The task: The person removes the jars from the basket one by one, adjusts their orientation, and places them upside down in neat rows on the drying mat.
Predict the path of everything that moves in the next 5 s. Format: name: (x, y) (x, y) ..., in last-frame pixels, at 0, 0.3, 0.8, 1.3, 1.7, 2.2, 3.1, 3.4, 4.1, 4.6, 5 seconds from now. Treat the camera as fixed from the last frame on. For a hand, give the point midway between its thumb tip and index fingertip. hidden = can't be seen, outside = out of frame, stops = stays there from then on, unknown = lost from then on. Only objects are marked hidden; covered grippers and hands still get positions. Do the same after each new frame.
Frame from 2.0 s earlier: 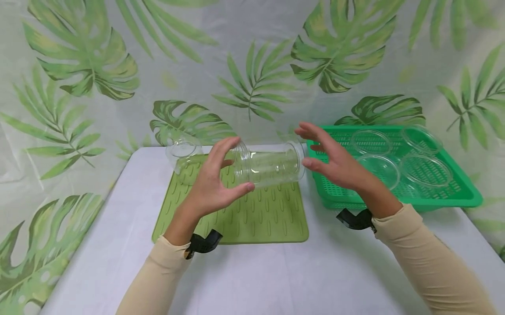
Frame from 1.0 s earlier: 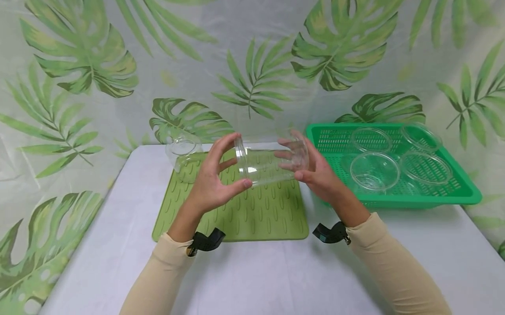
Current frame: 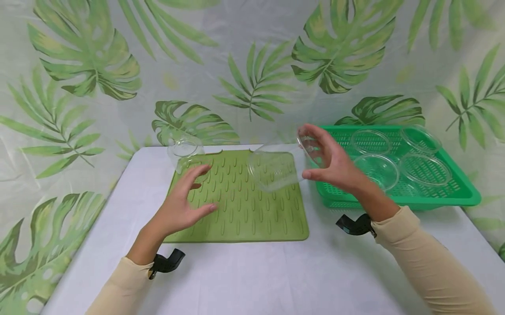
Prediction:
clear plastic jar: (284, 162) (292, 161) (306, 163) (311, 161) (309, 158) (301, 153) (278, 148) (265, 145) (247, 153) (242, 158) (237, 159)
left hand: (217, 185) (201, 197) (179, 205) (183, 215) (185, 219) (187, 221) stops
right hand: (304, 147) (307, 149) (318, 152) (319, 151) (315, 149) (307, 142) (285, 134) (270, 135) (250, 142) (245, 146) (243, 147)

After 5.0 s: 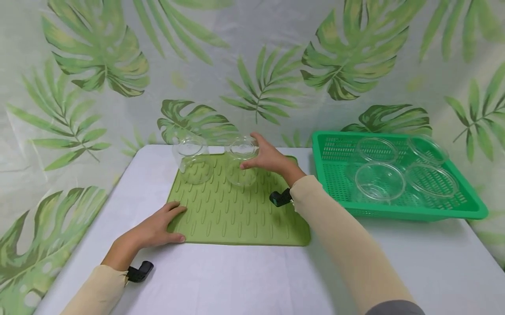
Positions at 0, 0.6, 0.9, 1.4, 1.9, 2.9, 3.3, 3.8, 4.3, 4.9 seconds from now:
right hand: (249, 149) (246, 150) (246, 150) (246, 148) (244, 150) (244, 149) (241, 147) (242, 147) (247, 142) (291, 133)

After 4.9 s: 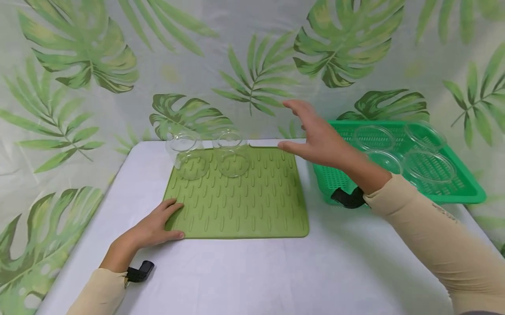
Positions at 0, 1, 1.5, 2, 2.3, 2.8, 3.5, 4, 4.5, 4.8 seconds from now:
clear plastic jar: (375, 175) (375, 175) (375, 175) (371, 175) (366, 172) (363, 170) (385, 147) (389, 148) (387, 149) (384, 146)
right hand: (284, 124) (384, 156) (389, 163) (382, 167) (377, 167) (371, 166) (396, 140) (400, 139) (398, 140) (395, 140)

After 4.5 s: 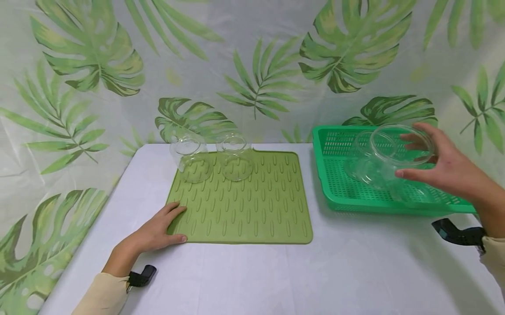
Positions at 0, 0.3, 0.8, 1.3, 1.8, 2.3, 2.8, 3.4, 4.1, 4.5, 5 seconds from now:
clear plastic jar: (394, 156) (390, 153) (389, 144) (386, 140) (378, 135) (343, 144) (329, 149) (328, 150) (322, 151) (311, 157) (289, 169)
right hand: (406, 147) (402, 146) (397, 140) (390, 135) (382, 129) (346, 142) (328, 151) (325, 152) (319, 151) (307, 159) (283, 173)

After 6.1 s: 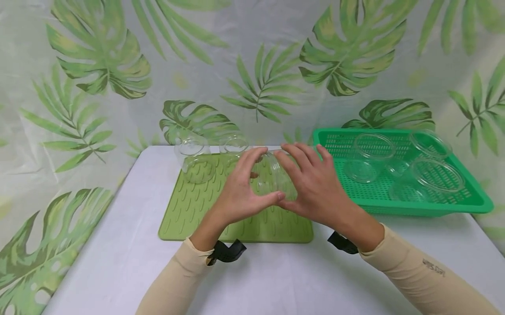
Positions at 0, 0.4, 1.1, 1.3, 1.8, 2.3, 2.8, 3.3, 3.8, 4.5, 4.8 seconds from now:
clear plastic jar: (285, 174) (282, 174) (281, 177) (281, 177) (279, 177) (283, 175) (290, 172) (293, 163) (286, 160) (299, 158) (317, 160)
left hand: (279, 171) (278, 171) (276, 174) (276, 174) (273, 173) (269, 170) (269, 166) (269, 156) (262, 157) (262, 171) (240, 192)
right hand: (278, 178) (278, 177) (285, 183) (286, 184) (288, 184) (294, 178) (305, 169) (314, 155) (306, 152) (321, 144) (335, 145)

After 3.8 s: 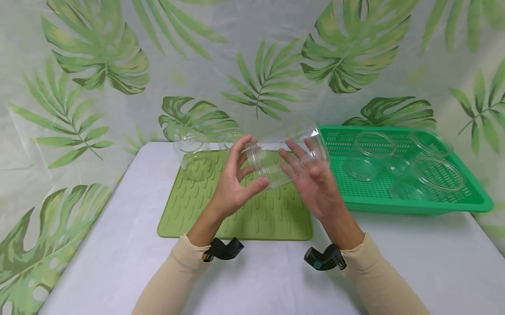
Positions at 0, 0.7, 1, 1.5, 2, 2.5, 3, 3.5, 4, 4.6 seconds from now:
clear plastic jar: (287, 157) (301, 156) (318, 158) (340, 160) (350, 168) (340, 166) (338, 163) (324, 158) (309, 164) (301, 156)
left hand: (263, 154) (263, 169) (240, 190) (203, 199) (191, 211) (193, 217) stops
right hand: (308, 150) (323, 142) (338, 142) (357, 147) (360, 162) (350, 161) (347, 157) (331, 151) (316, 155) (308, 145)

